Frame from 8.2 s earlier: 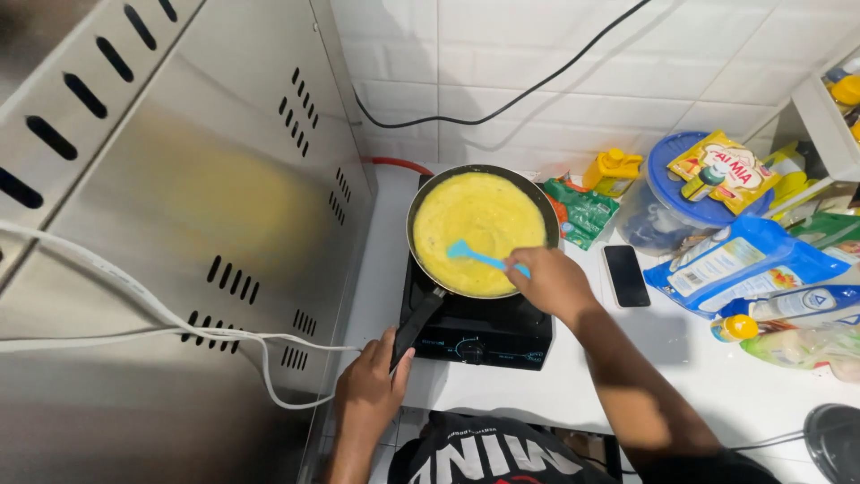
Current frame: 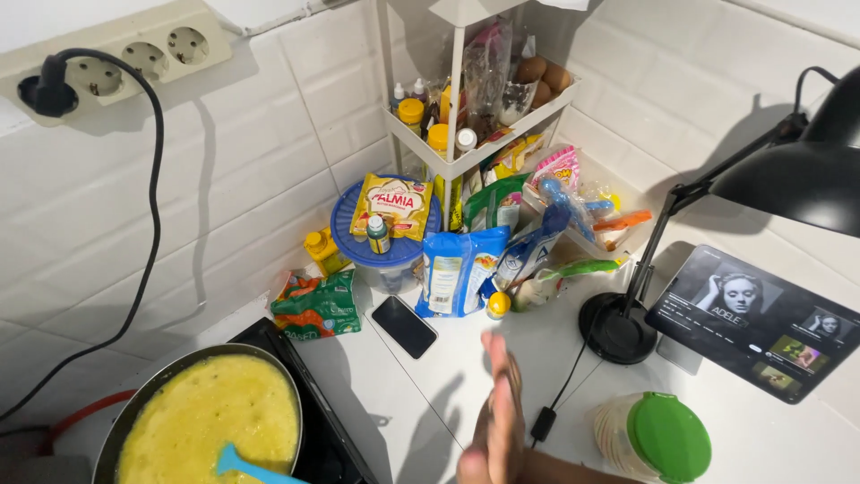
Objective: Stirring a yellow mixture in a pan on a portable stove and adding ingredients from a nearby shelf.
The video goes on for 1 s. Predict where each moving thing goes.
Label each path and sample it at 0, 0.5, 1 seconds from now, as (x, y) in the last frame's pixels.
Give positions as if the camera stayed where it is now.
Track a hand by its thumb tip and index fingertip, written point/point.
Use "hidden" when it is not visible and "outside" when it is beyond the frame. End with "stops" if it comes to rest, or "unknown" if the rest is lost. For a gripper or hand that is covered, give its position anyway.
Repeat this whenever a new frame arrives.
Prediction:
right hand: (476, 408)/(495, 383) (554, 427)/(475, 405) (473, 432)/(463, 401)

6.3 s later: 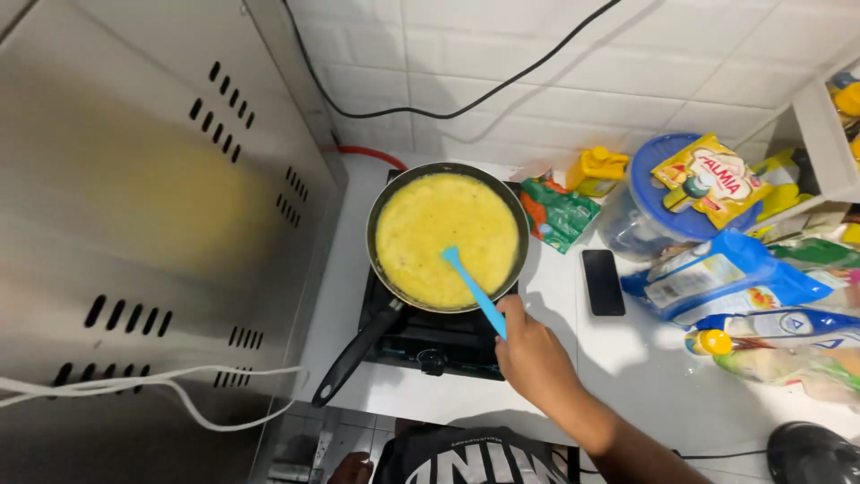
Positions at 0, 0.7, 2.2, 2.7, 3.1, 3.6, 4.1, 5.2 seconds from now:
light blue spatula: (477, 292) (466, 249) hidden hidden (470, 286) stops
spice jar with dark red lid: hidden hidden hidden hidden outside (513, 389) (457, 381) (521, 186)
left hand: (369, 458)/(373, 457) (345, 413)/(347, 395) unknown
right hand: (500, 340)/(500, 315) (479, 267)/(483, 265) outside outside outside (555, 429)/(531, 337) (477, 391)/(474, 320) (505, 210)/(513, 151)

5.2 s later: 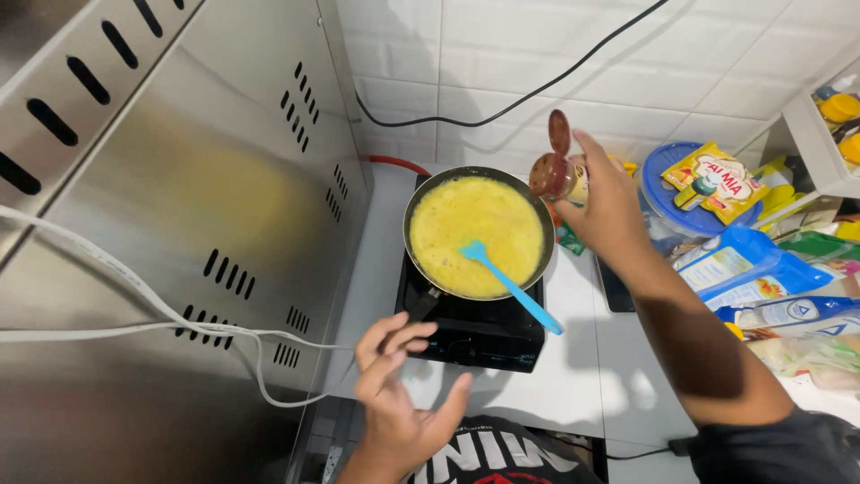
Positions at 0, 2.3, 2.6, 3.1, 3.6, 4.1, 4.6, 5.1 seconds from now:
light blue spatula: (512, 288) (512, 288) (512, 288) (543, 243) (504, 242) (525, 261) (491, 239) (511, 267)
spice jar with dark red lid: (570, 179) (729, 371) (721, 373) stops
left hand: (462, 375)/(402, 356) (405, 355)/(366, 332) (404, 370)/(373, 330) (405, 356)/(390, 338) (407, 356)/(389, 340) (408, 358)/(389, 342) (408, 356)/(387, 336) (408, 357)/(391, 344)
right hand: (553, 202)/(564, 147) (705, 356)/(777, 383) (532, 322)/(570, 308) (570, 266)/(560, 253) (510, 253)/(511, 242) (552, 272)/(548, 264) (500, 249)/(500, 235) (536, 275)/(536, 268)

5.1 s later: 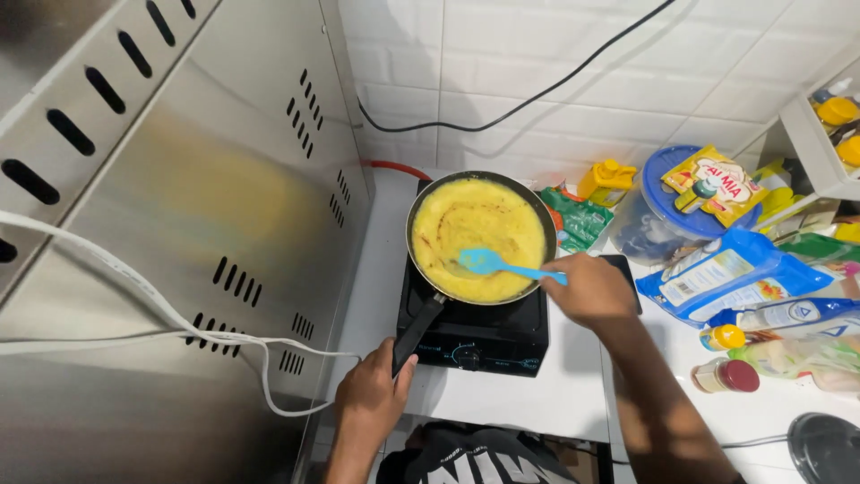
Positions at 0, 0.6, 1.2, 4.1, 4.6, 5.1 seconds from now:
light blue spatula: (516, 270) (486, 257) (543, 269) (548, 250) (515, 225) (503, 273)
black frying pan: (481, 238) (482, 238) (479, 238) (484, 258) (477, 232) (478, 235)
left hand: (414, 361)/(397, 349) (414, 364)/(394, 341) (411, 363)/(394, 342) (411, 388)/(408, 374) (413, 352)/(398, 333) (413, 352)/(397, 331)
right hand: (541, 278)/(541, 270) (500, 268)/(500, 255) (570, 281)/(562, 277) (570, 251)/(566, 245) (526, 238)/(524, 228) (533, 281)/(529, 271)

